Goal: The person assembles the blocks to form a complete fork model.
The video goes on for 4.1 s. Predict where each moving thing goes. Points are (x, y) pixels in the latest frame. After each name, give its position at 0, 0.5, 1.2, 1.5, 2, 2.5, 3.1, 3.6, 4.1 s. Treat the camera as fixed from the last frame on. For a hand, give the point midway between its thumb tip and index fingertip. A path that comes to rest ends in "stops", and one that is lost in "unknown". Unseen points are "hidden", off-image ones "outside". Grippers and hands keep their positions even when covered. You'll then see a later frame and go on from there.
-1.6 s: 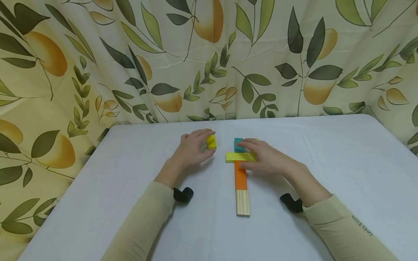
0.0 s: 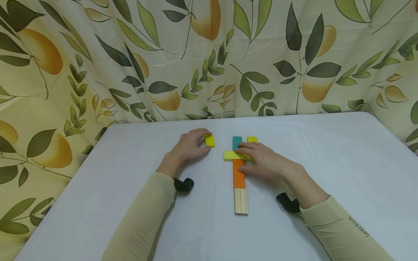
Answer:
small yellow block: (210, 140) (210, 140) (217, 141) (220, 143) (223, 144) stops
left hand: (218, 141) (218, 141) (225, 141) (229, 143) stops

